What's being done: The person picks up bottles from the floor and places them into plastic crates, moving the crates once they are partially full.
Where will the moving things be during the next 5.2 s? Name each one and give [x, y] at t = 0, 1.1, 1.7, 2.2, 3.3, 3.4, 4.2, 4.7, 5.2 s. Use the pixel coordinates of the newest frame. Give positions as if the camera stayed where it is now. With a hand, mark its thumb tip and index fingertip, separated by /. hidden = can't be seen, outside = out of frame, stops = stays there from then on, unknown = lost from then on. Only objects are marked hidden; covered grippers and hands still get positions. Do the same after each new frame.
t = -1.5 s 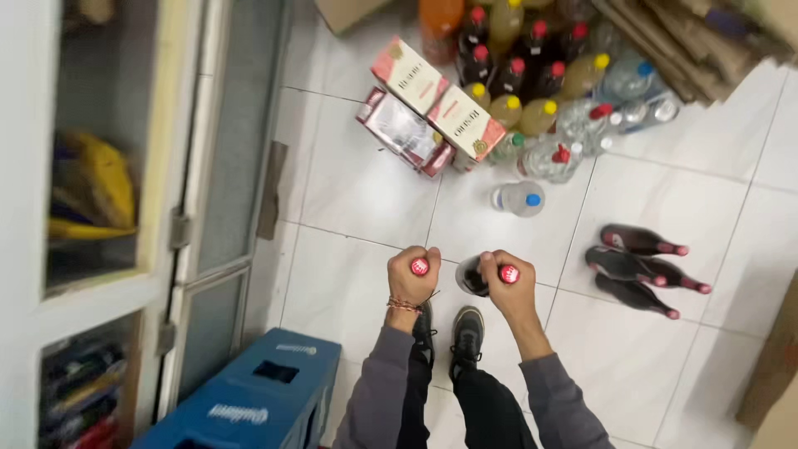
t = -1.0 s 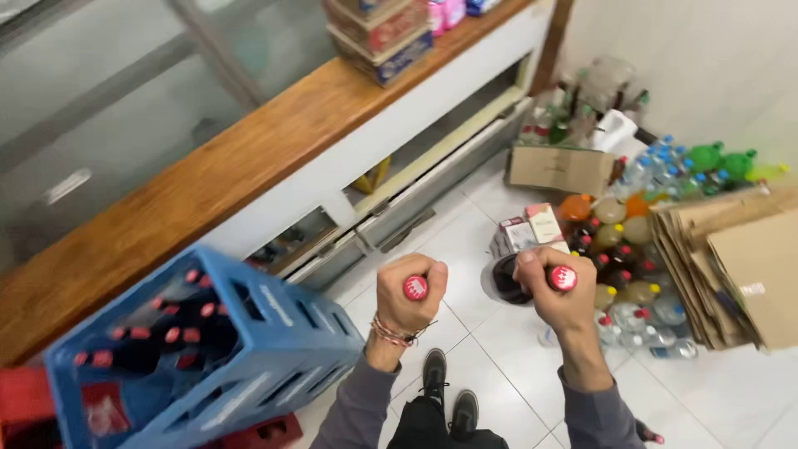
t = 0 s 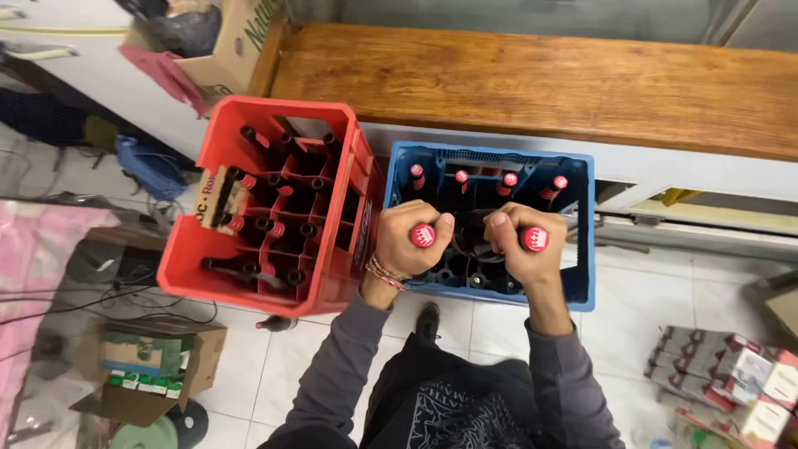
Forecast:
dark beer bottle with red cap: [499, 236] [458, 238] [474, 244] stops
left hand: [447, 213]/[431, 238] [441, 212]/[436, 226] [457, 249]/[426, 239] outside/[608, 434] outside outside outside outside outside
right hand: [494, 209]/[504, 251] [442, 224]/[447, 232] [458, 258]/[472, 244] outside/[581, 377] outside outside outside outside outside

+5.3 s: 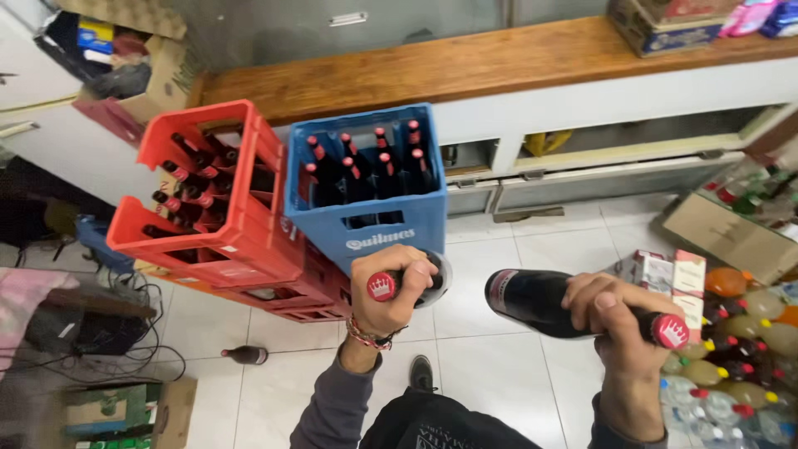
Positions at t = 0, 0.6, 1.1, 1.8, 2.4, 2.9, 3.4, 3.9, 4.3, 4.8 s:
dark beer bottle with red cap: [409, 281] [342, 153] [373, 161] [395, 212] [395, 218] [386, 191] [395, 178] hidden hidden hidden
dark beer bottle with red cap: [567, 306] [424, 126] [419, 150] [421, 195] [428, 212] [422, 175] stops
left hand: [423, 262]/[427, 285] [357, 136]/[365, 154] [390, 149]/[384, 165] [415, 219]/[405, 222] [413, 230]/[404, 229] [396, 200]/[402, 193] [492, 264]/[511, 240] [642, 376]/outside outside outside
right hand: [602, 295]/[596, 332] [445, 112]/[454, 141] [413, 145]/[424, 165] [406, 198]/[412, 204] [422, 228]/[439, 217] [469, 149]/[443, 155] [560, 250]/[523, 210] outside/[654, 419] outside outside

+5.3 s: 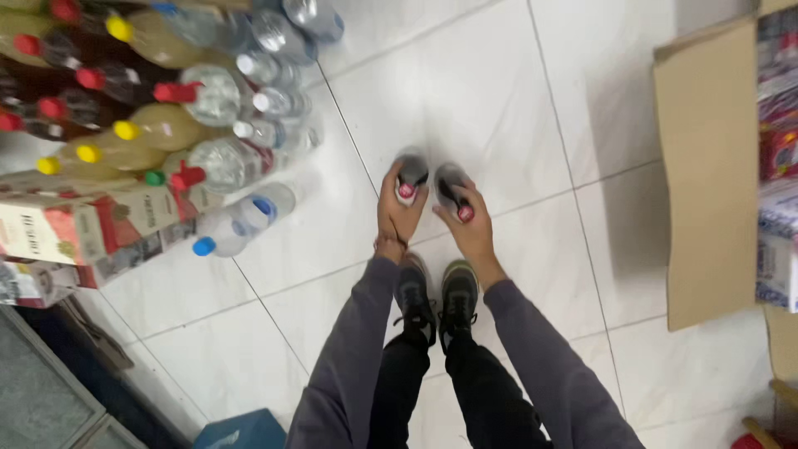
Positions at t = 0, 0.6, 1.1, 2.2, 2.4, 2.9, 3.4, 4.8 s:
dark beer bottle with red cap: [410, 177] [360, 318] hidden hidden outside outside outside outside
dark beer bottle with red cap: [454, 192] [484, 310] hidden hidden hidden outside outside outside
left hand: [422, 185]/[404, 158] [382, 296]/[382, 312] unknown
right hand: [434, 207]/[455, 189] [477, 297]/[494, 333] unknown

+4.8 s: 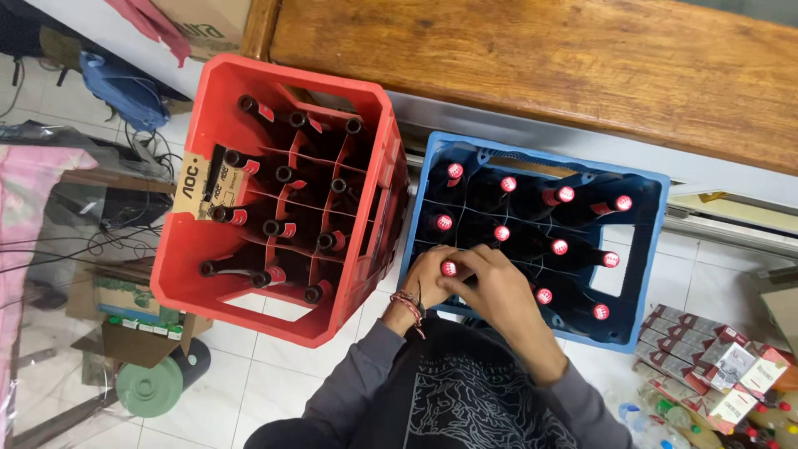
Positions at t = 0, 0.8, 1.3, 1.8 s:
left hand: [469, 276]/[460, 269] [476, 290]/[470, 271] [449, 308]/[438, 253] [543, 322]/[518, 244]
right hand: [444, 283]/[454, 260] [457, 286]/[464, 275] [443, 284]/[443, 277] [534, 251]/[492, 226]

